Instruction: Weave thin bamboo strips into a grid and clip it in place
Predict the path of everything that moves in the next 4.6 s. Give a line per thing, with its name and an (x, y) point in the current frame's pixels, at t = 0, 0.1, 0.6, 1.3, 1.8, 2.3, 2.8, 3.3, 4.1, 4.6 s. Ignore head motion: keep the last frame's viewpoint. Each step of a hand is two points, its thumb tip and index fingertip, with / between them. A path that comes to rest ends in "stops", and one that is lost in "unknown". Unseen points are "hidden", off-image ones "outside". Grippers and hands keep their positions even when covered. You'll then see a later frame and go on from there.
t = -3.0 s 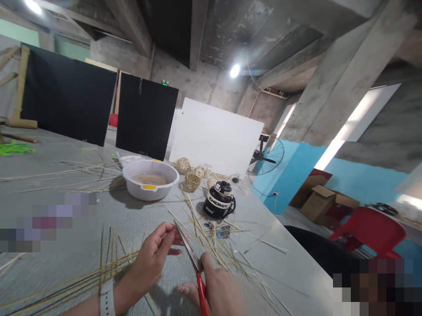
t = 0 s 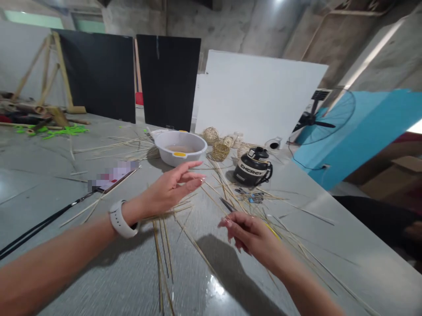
thin bamboo strip: (196, 247) (196, 247) (196, 247) (184, 223) (192, 217) (192, 220) (189, 223) (188, 221) (190, 218) (192, 216)
thin bamboo strip: hidden hidden hidden hidden (192, 245) (185, 247) (183, 240) (180, 237) (188, 234) (191, 234)
left hand: (200, 180)/(204, 166) (187, 181)/(193, 169) (152, 220)/(159, 209) (159, 232)/(164, 206) (157, 214)/(160, 200) unknown
right hand: (222, 221)/(221, 230) (221, 221)/(221, 230) (198, 214)/(204, 225) (179, 225)/(182, 226) (182, 219)/(183, 224) (184, 221)/(184, 226) (181, 222)/(182, 228) (175, 220)/(180, 229) (179, 218)/(186, 225) (180, 216)/(186, 223)

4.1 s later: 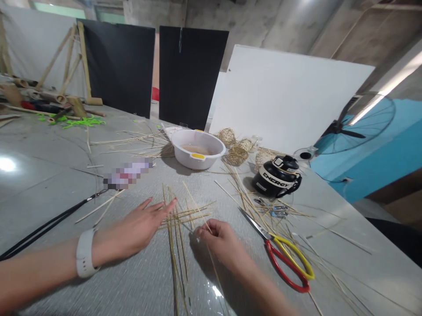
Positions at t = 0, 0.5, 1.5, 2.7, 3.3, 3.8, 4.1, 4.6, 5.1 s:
woven bamboo strip grid: (173, 219) (175, 220) hidden (169, 223) (165, 228) (188, 221) (198, 209) (203, 202) (205, 208)
thin bamboo strip: (210, 231) (212, 229) (209, 233) (206, 221) (224, 213) (289, 213) outside (281, 207) (260, 211)
thin bamboo strip: (208, 250) (212, 251) (214, 261) (215, 260) (226, 244) (290, 244) (383, 245) (300, 237) (249, 233)
left hand: (155, 222)/(178, 204) (156, 228)/(182, 213) unknown
right hand: (198, 230)/(206, 239) (199, 227)/(205, 236) (198, 229)/(206, 243) (202, 219)/(199, 219) (221, 212)/(220, 213) (268, 201)/(277, 213) (389, 205)/(389, 217) (278, 201)/(281, 213) (244, 204)/(250, 211)

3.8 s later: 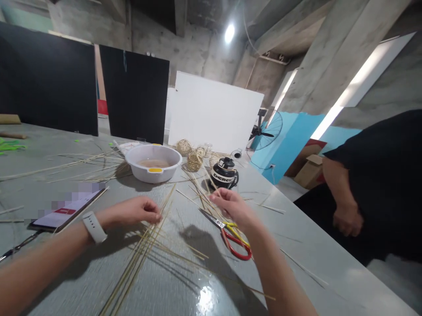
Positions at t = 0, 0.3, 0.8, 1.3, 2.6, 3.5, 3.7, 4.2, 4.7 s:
woven bamboo strip grid: (149, 235) (157, 220) (162, 212) (164, 217) (170, 220) (171, 225) (171, 228) (162, 230) (160, 231)
thin bamboo strip: (222, 200) (280, 187) (211, 197) (204, 205) (201, 207) (221, 190) (219, 194) (201, 211) (202, 213)
thin bamboo strip: (227, 223) (262, 204) (228, 216) (198, 225) (210, 239) (203, 209) (210, 211) (198, 238) (197, 234)
left hand: (163, 219)/(154, 224) (169, 201)/(159, 207) (166, 197)/(160, 200) (167, 200)/(162, 203) (172, 201)/(167, 202) (173, 212)/(173, 207) (172, 217)/(174, 208) (165, 219)/(164, 217) (165, 224)/(166, 218)
right hand: (209, 195)/(218, 203) (259, 180)/(264, 187) (209, 194)/(215, 202) (192, 203)/(199, 207) (183, 207)/(189, 214) (206, 190)/(210, 198) (205, 191)/(209, 198) (186, 211)/(189, 218) (189, 216)/(191, 224)

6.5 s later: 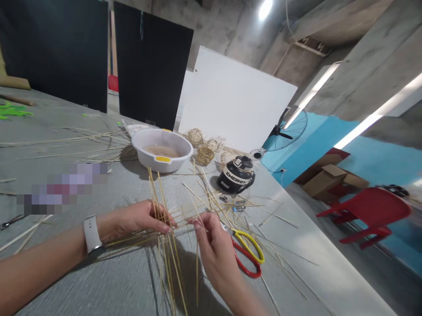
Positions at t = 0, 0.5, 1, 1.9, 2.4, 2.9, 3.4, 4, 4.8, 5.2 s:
woven bamboo strip grid: (165, 233) (164, 230) (162, 226) (157, 260) (156, 259) (154, 257) stops
thin bamboo strip: (202, 225) (213, 209) (246, 205) (190, 248) (184, 249) (182, 245) (193, 240) (182, 239) (181, 232) (182, 231)
thin bamboo strip: (197, 246) (206, 231) (230, 214) (201, 286) (198, 291) hidden hidden hidden (173, 261) (174, 258)
left hand: (171, 232)/(176, 228) (172, 230)/(176, 225) (170, 226)/(174, 220) (127, 292)/(121, 302) outside/(170, 285) outside/(167, 292) outside/(171, 284) outside/(172, 294) (148, 296)/(169, 278) (139, 262)/(155, 253)
right hand: (196, 222)/(194, 228) (211, 209)/(209, 216) (239, 196)/(238, 202) (176, 242)/(179, 251) (168, 249)/(170, 258) (167, 248)/(170, 251) (188, 234)/(184, 246) (177, 234)/(176, 243) (177, 226)/(178, 232) (179, 226)/(180, 233)

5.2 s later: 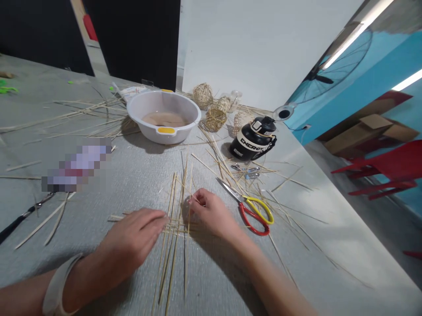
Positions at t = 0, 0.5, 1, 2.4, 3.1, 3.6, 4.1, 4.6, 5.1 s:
woven bamboo strip grid: (171, 226) (170, 227) (166, 228) (169, 225) (170, 232) (171, 218) stops
thin bamboo strip: (194, 204) (240, 202) (216, 211) (201, 205) (202, 208) (210, 201) (207, 200) (200, 199) (200, 208)
thin bamboo strip: (189, 226) (227, 227) hidden hidden hidden hidden hidden hidden hidden
left hand: (157, 232)/(170, 224) (160, 260)/(177, 249) (143, 240)/(151, 221) (173, 201)/(172, 192) (178, 209)/(174, 203) (179, 199)/(172, 198) (182, 193)/(182, 190) stops
right hand: (191, 199)/(192, 205) (215, 181)/(214, 176) (217, 181)/(216, 182) (196, 202)/(201, 217) (194, 199)/(191, 206) (201, 193)/(199, 197) (201, 195)/(196, 199) (201, 191)/(196, 202) (213, 183)/(203, 186)

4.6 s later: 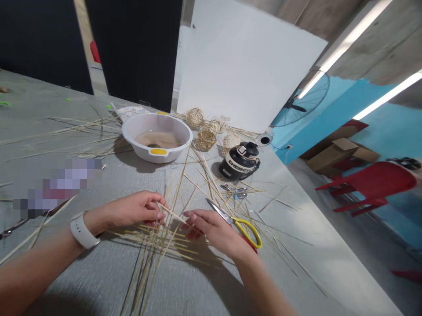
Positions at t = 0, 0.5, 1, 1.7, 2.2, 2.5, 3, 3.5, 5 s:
woven bamboo strip grid: (154, 239) (155, 241) (156, 240) (154, 240) (155, 240) (155, 242) (155, 244) (155, 244) (156, 247)
thin bamboo strip: (187, 223) (186, 232) (187, 230) (189, 229) (188, 228) (186, 227) (185, 228) (184, 231) (182, 235)
right hand: (188, 215)/(183, 227) (200, 206)/(191, 209) (185, 230)/(181, 235) (204, 227)/(196, 234) (204, 229)/(195, 234) (199, 229)/(193, 235) (198, 229)/(191, 233) (203, 231)/(193, 239) (201, 239)/(190, 244)

